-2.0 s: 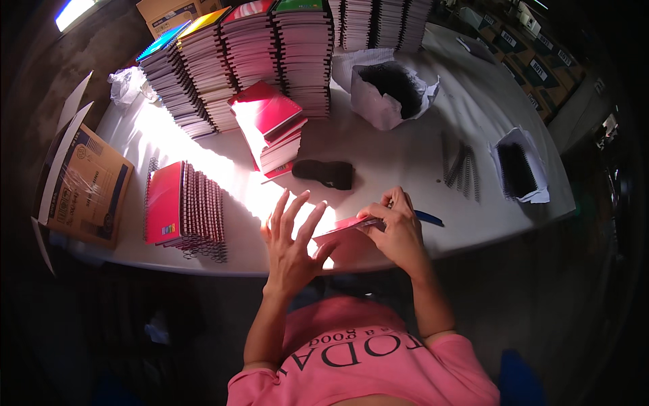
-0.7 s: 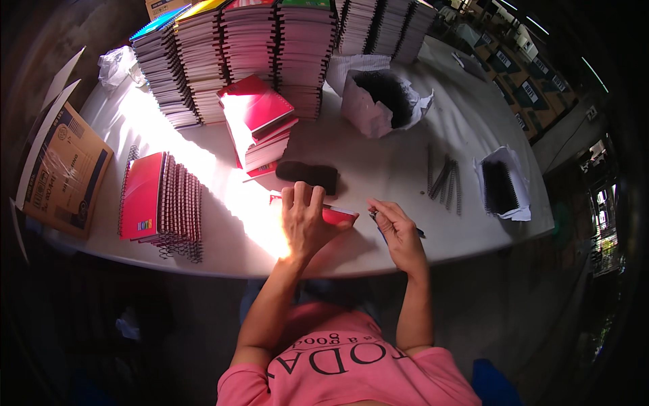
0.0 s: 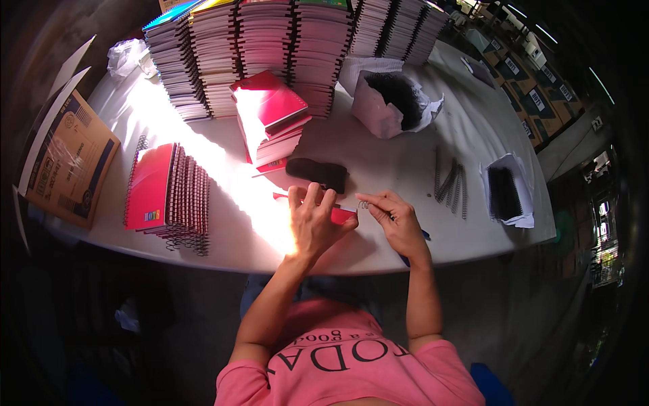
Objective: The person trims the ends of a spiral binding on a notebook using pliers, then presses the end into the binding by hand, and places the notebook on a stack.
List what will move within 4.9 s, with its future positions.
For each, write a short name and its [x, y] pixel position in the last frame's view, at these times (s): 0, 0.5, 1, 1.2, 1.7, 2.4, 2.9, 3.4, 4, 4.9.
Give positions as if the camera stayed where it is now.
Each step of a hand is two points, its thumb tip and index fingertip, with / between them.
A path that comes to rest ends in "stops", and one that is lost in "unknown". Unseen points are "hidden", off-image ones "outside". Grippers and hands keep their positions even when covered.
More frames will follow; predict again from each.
red notebook: [318, 211] [317, 209] [311, 223] [309, 232] [315, 235] [303, 228] [318, 232] [319, 227] [311, 211] [307, 207]
black shoe-sole-shaped rubber pad: [316, 174] [316, 174] [316, 174] [316, 165] [374, 239] [340, 240] [305, 225] [345, 177] [351, 190] [351, 190]
blue-handled pliers: [418, 242] [418, 242] [418, 242] [418, 242] [418, 242] [418, 242] [418, 242] [418, 242] [330, 247] [392, 231]
black spiral coil: [383, 214] [380, 218] [374, 232] [370, 248] [381, 248] [350, 248] [341, 237] [331, 221] [316, 204] [306, 187]
left hand: [349, 212]/[333, 203] [350, 216]/[332, 194] [336, 236]/[316, 211] [331, 241]/[306, 223] [324, 243]/[308, 230] [324, 239]/[289, 212] [321, 245]/[294, 210] [302, 220]/[287, 209] [308, 222]/[251, 193] [261, 211]/[218, 190]
right hand: [367, 209]/[360, 196] [359, 209]/[353, 199] [346, 197]/[336, 179] [329, 181]/[318, 160] [350, 230]/[345, 220] [335, 223]/[327, 214] [312, 217]/[303, 211] [361, 191]/[362, 164] [331, 259]/[334, 229] [375, 235]/[391, 210]

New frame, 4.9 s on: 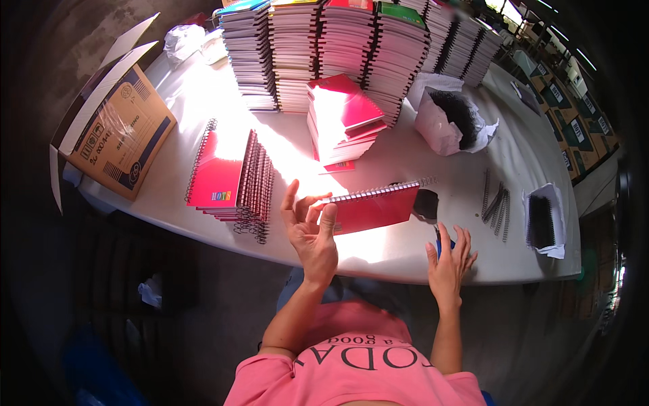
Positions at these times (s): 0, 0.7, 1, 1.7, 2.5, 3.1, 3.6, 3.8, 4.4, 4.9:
red notebook: [371, 210] [272, 102] [215, 177] [219, 166] stops
red notebook: [346, 103] [346, 103] [346, 103] [358, 105] [353, 115] [342, 93] [352, 93] [357, 177] [363, 220] [366, 225]
blue-handled pliers: [442, 244] [463, 259] stops
black spiral coil: [377, 191] [263, 104] [241, 121] [191, 166] hidden hidden hidden hidden hidden hidden
left hand: [333, 208]/[291, 182] [186, 203]/[183, 179] [189, 206]/[187, 180] [211, 201]/[184, 190] [364, 110]/[351, 111] [350, 91]/[329, 112] [369, 134]/[349, 93] [380, 188]/[383, 150] [398, 228]/[382, 214] [397, 231]/[379, 217]
right hand: [426, 246]/[443, 224] [257, 56]/[252, 36] [203, 192]/[154, 179] [356, 104]/[381, 98] [391, 101]/[372, 110] [380, 102]/[376, 110] [367, 94]/[369, 98] [392, 182]/[389, 168] [483, 176]/[493, 161] [417, 230]/[412, 216]

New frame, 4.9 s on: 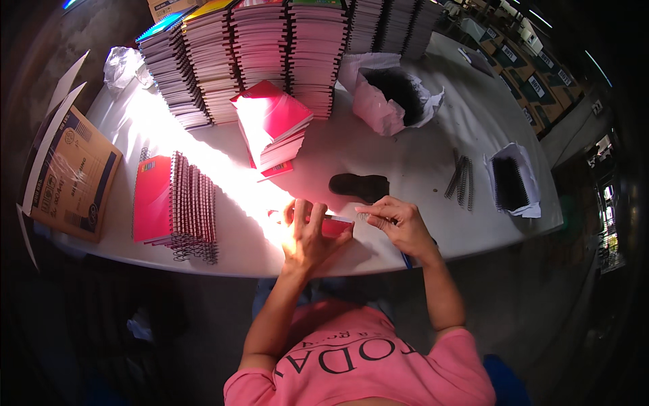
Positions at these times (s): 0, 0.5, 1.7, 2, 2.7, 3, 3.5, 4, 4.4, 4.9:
red notebook: [316, 223] [316, 218] [322, 229] [322, 229] [324, 227] [326, 221] [324, 220] [328, 232] [320, 232] [323, 233]
black shoe-sole-shaped rubber pad: [360, 187] [360, 187] [353, 225] [350, 200] [364, 190] [376, 180] [351, 199] [383, 211] [344, 213] [338, 210]
black spiral coil: [383, 219] [381, 222] [375, 229] [369, 228] [361, 225] [347, 210] [367, 206] [371, 232] [359, 240] [358, 239]
left hand: [348, 224]/[325, 215] [350, 228]/[327, 213] [341, 233]/[316, 221] [337, 231]/[316, 215] [329, 227]/[309, 211] [331, 223]/[318, 213] [332, 226]/[315, 211] [335, 234]/[323, 220] [331, 238]/[312, 222] [323, 237]/[302, 216]
right hand: [367, 220]/[360, 207] [361, 220]/[351, 216] [363, 213]/[351, 210] [360, 204]/[347, 201] [360, 194]/[350, 182] [369, 208]/[374, 186] [350, 227]/[355, 201] [381, 212]/[373, 199] [346, 215]/[339, 206] [338, 213]/[331, 202]

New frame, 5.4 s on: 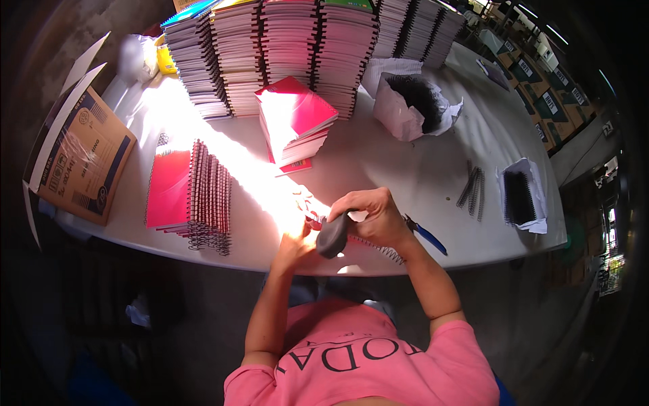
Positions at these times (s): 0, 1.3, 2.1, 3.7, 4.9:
red notebook: [335, 234] [351, 202] [234, 207] [171, 183] [171, 183]
red notebook: [297, 106] [297, 106] [297, 106] [338, 215] [327, 222]
black shoe-sole-shaped rubber pad: [334, 233] [365, 194] stops
blue-handled pliers: [422, 235] [354, 268] [433, 244] stops
black spiral coil: [365, 244] [354, 202] [222, 183] hidden hidden
left hand: [328, 242]/[319, 226] [337, 223]/[296, 202] [202, 242]/[178, 229] [343, 217]/[343, 200] [360, 230]/[341, 208]
right hand: [342, 214]/[336, 206] [361, 265]/[347, 247] [284, 180]/[297, 127] [372, 218]/[377, 192] [378, 222]/[376, 210]

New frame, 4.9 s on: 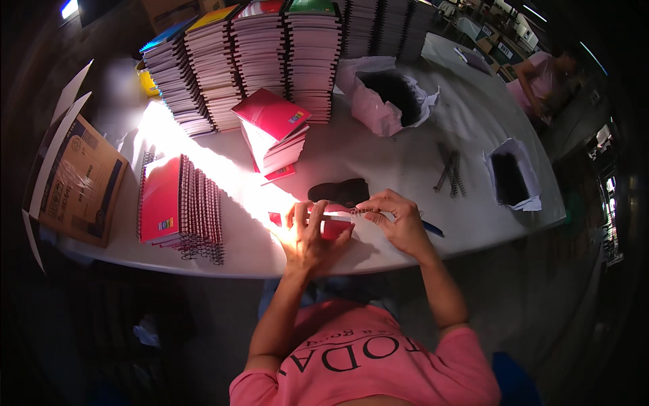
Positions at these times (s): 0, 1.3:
black spiral coil: [373, 211] [379, 234]
right hand: [364, 218]/[361, 207] [353, 196]/[338, 181]

